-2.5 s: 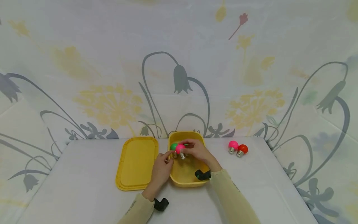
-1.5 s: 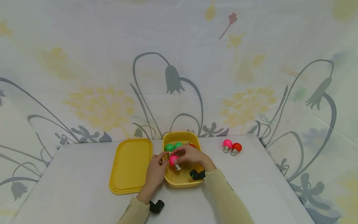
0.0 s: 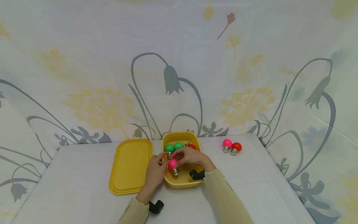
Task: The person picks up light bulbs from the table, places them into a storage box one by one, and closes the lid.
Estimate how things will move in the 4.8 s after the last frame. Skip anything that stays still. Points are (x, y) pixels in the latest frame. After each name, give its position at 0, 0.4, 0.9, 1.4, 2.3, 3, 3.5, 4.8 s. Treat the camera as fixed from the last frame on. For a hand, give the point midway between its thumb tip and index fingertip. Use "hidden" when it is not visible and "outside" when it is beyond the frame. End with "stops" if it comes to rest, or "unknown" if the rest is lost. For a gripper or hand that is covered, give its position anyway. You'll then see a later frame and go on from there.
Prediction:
right hand: (174, 162) (174, 163) (174, 163) (174, 163) (173, 159) (178, 152) (184, 149) (210, 141)

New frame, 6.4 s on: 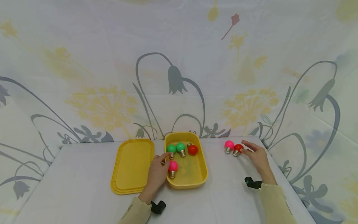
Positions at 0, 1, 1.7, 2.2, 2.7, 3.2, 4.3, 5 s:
red light bulb: (238, 149) (239, 150) (241, 152) (242, 151) (240, 150) (236, 148) (223, 148) (221, 148)
right hand: (242, 145) (239, 148) (241, 148) (243, 147) (241, 146) (237, 146) (223, 146) (221, 147)

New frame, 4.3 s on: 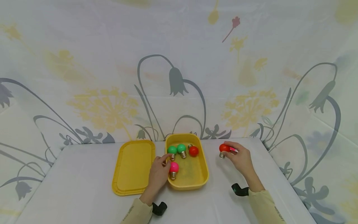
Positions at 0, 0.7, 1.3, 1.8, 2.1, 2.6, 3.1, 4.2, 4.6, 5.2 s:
red light bulb: (224, 149) (222, 150) (218, 150) (214, 151) (212, 152) (207, 152) (201, 150) (190, 147) (187, 147) (183, 147)
right hand: (224, 148) (222, 148) (218, 149) (214, 150) (211, 150) (206, 150) (201, 148) (190, 145) (186, 144) (184, 145)

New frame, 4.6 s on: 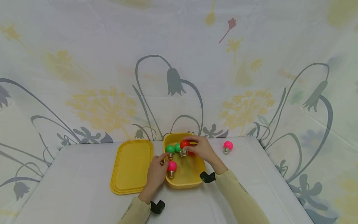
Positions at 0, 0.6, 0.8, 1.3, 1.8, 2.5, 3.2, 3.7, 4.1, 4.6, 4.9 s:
red light bulb: (185, 146) (181, 147) (180, 146) (180, 148) (178, 153) (179, 155) (180, 160) (180, 160) (180, 162) (180, 163) (180, 166)
right hand: (184, 144) (181, 144) (181, 143) (180, 146) (179, 150) (179, 154) (179, 158) (179, 159) (179, 161) stops

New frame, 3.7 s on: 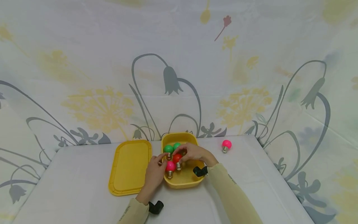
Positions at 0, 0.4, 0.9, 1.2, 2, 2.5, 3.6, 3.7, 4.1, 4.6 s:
right hand: (178, 159) (178, 160) (178, 162) (178, 163) (178, 162) (177, 159) (182, 150) (184, 149) (191, 147) (203, 145)

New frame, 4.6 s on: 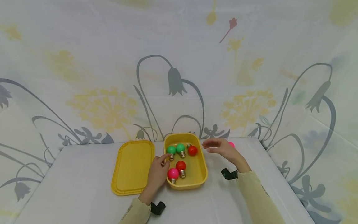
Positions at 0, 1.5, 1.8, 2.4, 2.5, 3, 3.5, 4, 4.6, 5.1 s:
right hand: (206, 146) (234, 145) (234, 144) (231, 144) (231, 144) (231, 145) (231, 145) (231, 145) (230, 144) (229, 143)

